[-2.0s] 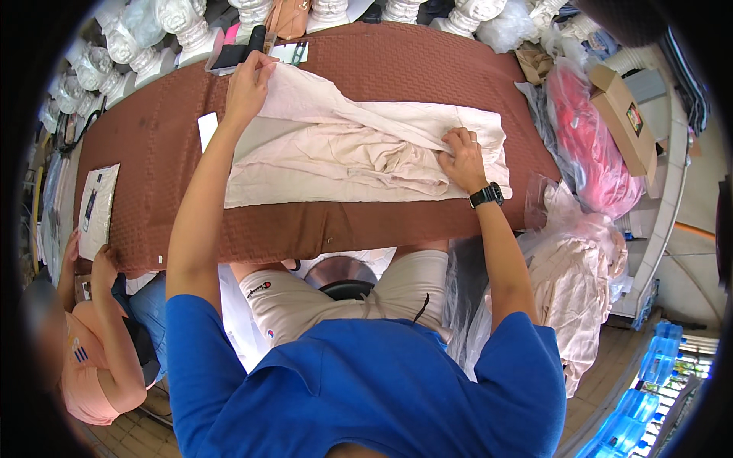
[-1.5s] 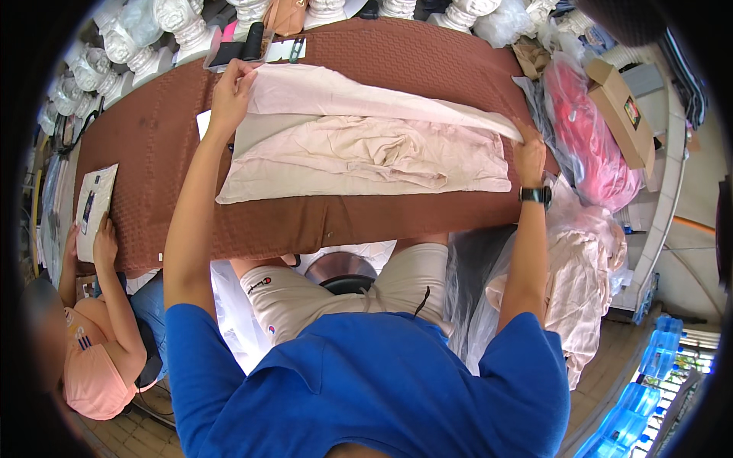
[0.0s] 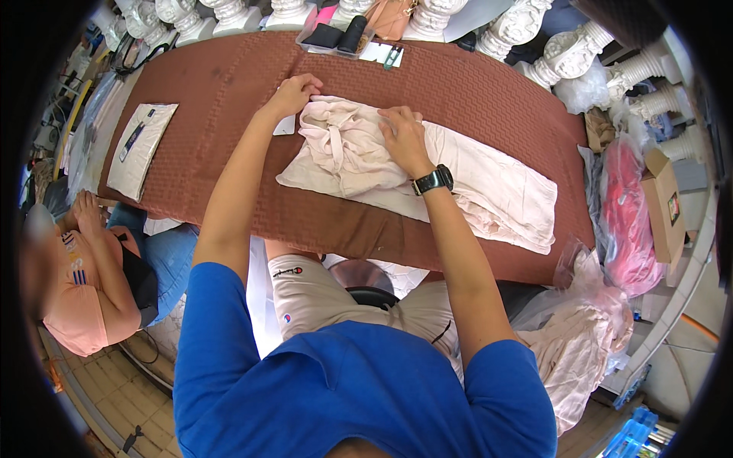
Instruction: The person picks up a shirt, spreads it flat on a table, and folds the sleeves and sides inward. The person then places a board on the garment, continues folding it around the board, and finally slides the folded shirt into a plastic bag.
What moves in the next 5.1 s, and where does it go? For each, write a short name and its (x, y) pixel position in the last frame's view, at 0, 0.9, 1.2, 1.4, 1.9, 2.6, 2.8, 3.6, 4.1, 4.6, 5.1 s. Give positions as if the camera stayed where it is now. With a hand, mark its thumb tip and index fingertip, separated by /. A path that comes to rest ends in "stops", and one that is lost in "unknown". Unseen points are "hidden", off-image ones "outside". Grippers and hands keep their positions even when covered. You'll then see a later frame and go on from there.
cream long-sleeved shirt with hang tag: (412, 169) (430, 171) (416, 169) (422, 170) (433, 175) (454, 183) stops
cream long-sleeved shirt with hang tag: (576, 357) (576, 357) (576, 357) (576, 357) (576, 357) (576, 357) (576, 357) (576, 357) (560, 365) (551, 401) (421, 416)
left hand: (314, 91)/(321, 87) (334, 74)/(339, 86) (342, 85)/(341, 104) (347, 126)/(342, 115) (363, 120)/(360, 113) (390, 139)/(397, 110) (403, 144)/(406, 106) (504, 220)/(514, 202) (497, 273)/(508, 264) (518, 322)/(527, 342) (370, 268)/(394, 241)
right hand: (383, 125)/(381, 113) (335, 96)/(346, 86) (506, 97)/(518, 106) (520, 177)/(527, 178) (500, 188)/(507, 179) (481, 176)/(489, 159) (537, 193)/(550, 185) (533, 290)/(549, 281) (566, 364)/(570, 368) (483, 351)/(491, 346) (581, 387)/(583, 385)

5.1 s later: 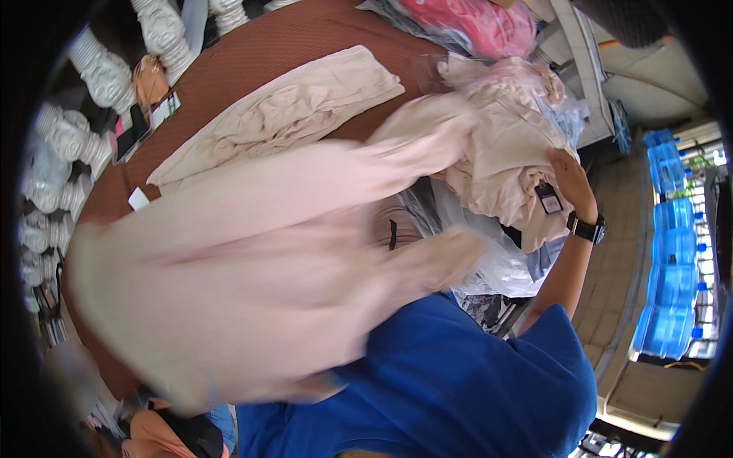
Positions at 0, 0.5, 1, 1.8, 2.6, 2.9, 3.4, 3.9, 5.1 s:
cream long-sleeved shirt with hang tag: (281, 112) (281, 112) (281, 112) (268, 125) (249, 141) (246, 142) (245, 144) (244, 150) (247, 144)
cream long-sleeved shirt with hang tag: (240, 269) (68, 313) (89, 260) stops
left hand: (227, 226)/(232, 195) (67, 301)/(71, 293) (193, 155)/(176, 143) (345, 114)/(330, 86) (294, 96)/(266, 77) (291, 105)/(285, 89) (311, 110)/(281, 93) (344, 117)/(338, 108) (279, 113)/(261, 115)
right hand: (551, 150)/(555, 148) (404, 96)/(422, 83) (375, 84)/(397, 77) (373, 69)/(378, 69) (317, 70)/(315, 68) (338, 83)/(332, 76) (321, 75)/(327, 67) (307, 74)/(312, 67) (320, 87)/(314, 76)

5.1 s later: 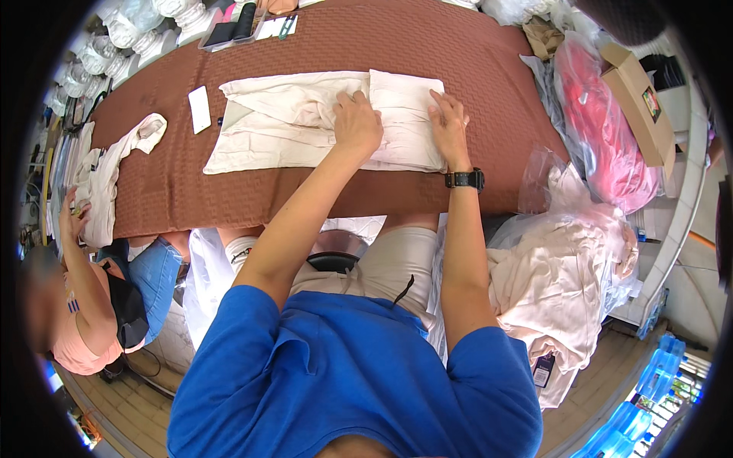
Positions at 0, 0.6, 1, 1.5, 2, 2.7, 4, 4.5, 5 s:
cream long-sleeved shirt with hang tag: (326, 120) (331, 120) (332, 119) (318, 119) (292, 113) (279, 130) (291, 18) (323, 107) (325, 101)
left hand: (377, 110)/(359, 100) (406, 131)/(406, 102) (449, 177)/(430, 114) (432, 136)/(415, 101) (253, 115)/(284, 91) (231, 140)/(213, 135) (216, 24)/(214, 11) (272, 160)/(277, 140) (303, 158)/(299, 145)
right hand: (432, 110)/(435, 94) (436, 142)/(450, 132) (435, 114)/(456, 110) (439, 86)/(439, 83) (317, 48)/(322, 38) (269, 78)/(280, 67) outside (390, 156)/(384, 140) (350, 162)/(356, 146)

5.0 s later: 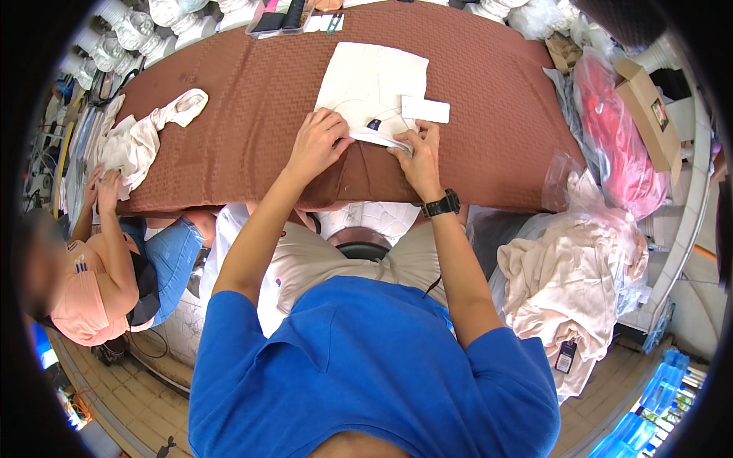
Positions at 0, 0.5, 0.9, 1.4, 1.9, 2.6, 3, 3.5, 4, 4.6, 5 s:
cream long-sleeved shirt with hang tag: (372, 94) (372, 96) (366, 97) (371, 100) (369, 97) (383, 103) (393, 97) stops
clear plastic bag: (558, 179) (558, 179) (558, 179) (558, 179) (558, 179) (558, 179) (558, 179) (563, 178) (547, 132) (421, 18) (364, 27)
left hand: (349, 145)/(346, 131) (361, 144)/(362, 139) (359, 147)/(357, 142) (300, 124)/(295, 128) (309, 126)/(299, 123) (339, 137)/(322, 125) (396, 139)/(406, 112) (406, 132)/(415, 102) (396, 113)/(397, 88) (383, 11)/(360, 2) (375, 58)/(370, 43)
right hand: (392, 153)/(399, 138) (441, 123)/(435, 105) (382, 52)/(386, 44) (426, 128)/(433, 134) (408, 136)/(423, 132) (429, 139)/(446, 124) (397, 138)/(409, 115) (538, 167)/(554, 165) (552, 96)/(555, 100) (421, 52)/(422, 54) (364, 80)/(367, 75)

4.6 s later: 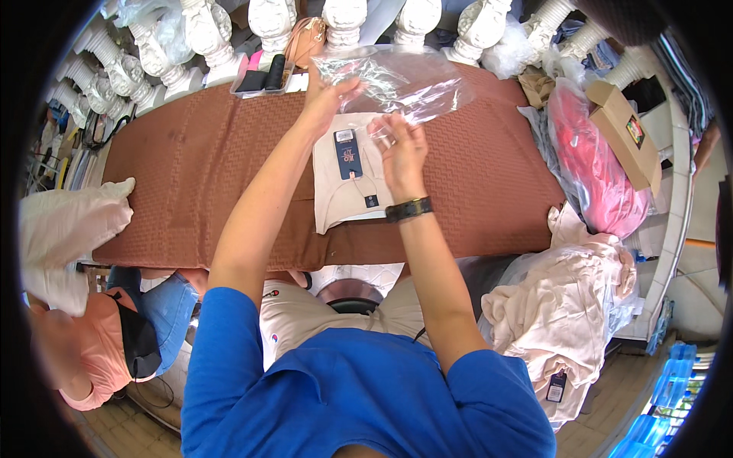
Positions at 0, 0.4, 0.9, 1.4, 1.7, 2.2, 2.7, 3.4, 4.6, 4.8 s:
cream long-sleeved shirt with hang tag: (357, 172) (357, 172) (357, 172) (357, 172) (357, 172) (369, 172) (368, 168) (373, 206) (384, 205) (383, 205)
clear plastic bag: (395, 82) (342, 92) (342, 94) (330, 76) (335, 83) (345, 89) (345, 89) (347, 92) (347, 106) (351, 121)
left hand: (359, 76)/(338, 63) (354, 121)/(349, 106) (344, 126)/(369, 108) (315, 91)/(338, 63) (327, 117)/(363, 93) (354, 168)/(371, 169) (335, 192)/(328, 190) (357, 128)/(363, 118) (344, 134)/(366, 127) (361, 153)/(387, 146)
right hand: (397, 116)/(398, 117) (345, 144)/(347, 138) (331, 152)/(334, 137) (382, 128)/(412, 107) (384, 148)/(407, 151) (397, 182)/(405, 188) (399, 182)/(401, 180) (394, 160)/(415, 158) (401, 172)/(402, 161) (400, 173)/(402, 159)

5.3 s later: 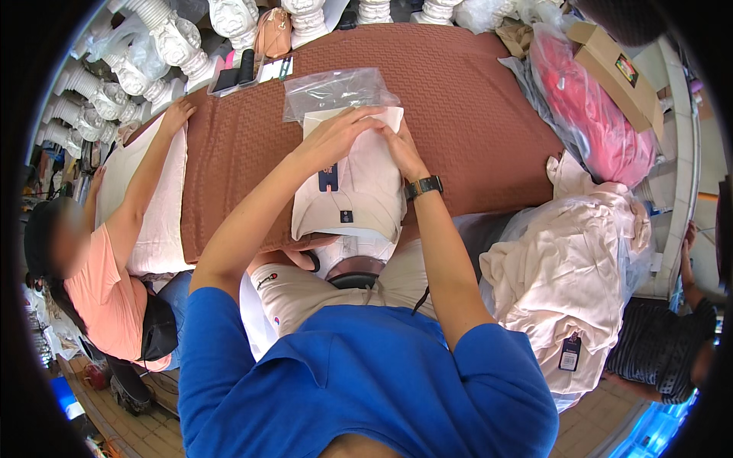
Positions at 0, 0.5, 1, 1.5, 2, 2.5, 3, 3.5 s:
cream long-sleeved shirt with hang tag: (352, 175) (357, 178) (367, 176) (351, 183) (355, 172) (347, 167) (332, 155) (324, 161)
clear plastic bag: (338, 94) (336, 99) (355, 91) (337, 104) (341, 104) (338, 108) (346, 101) (341, 101)
left hand: (351, 133)/(378, 122) (364, 134)/(399, 112) (378, 135)/(422, 117) (351, 142)/(393, 126) (357, 176)/(386, 156) (319, 184)/(318, 186) (310, 192)/(313, 168) (342, 200)/(329, 176)
right hand: (377, 130)/(382, 108) (390, 121)/(391, 106) (401, 122)/(404, 118) (391, 141)/(405, 132) (398, 147)/(409, 145) (386, 174)/(382, 172) (366, 172)/(361, 171) (389, 161)/(399, 130)

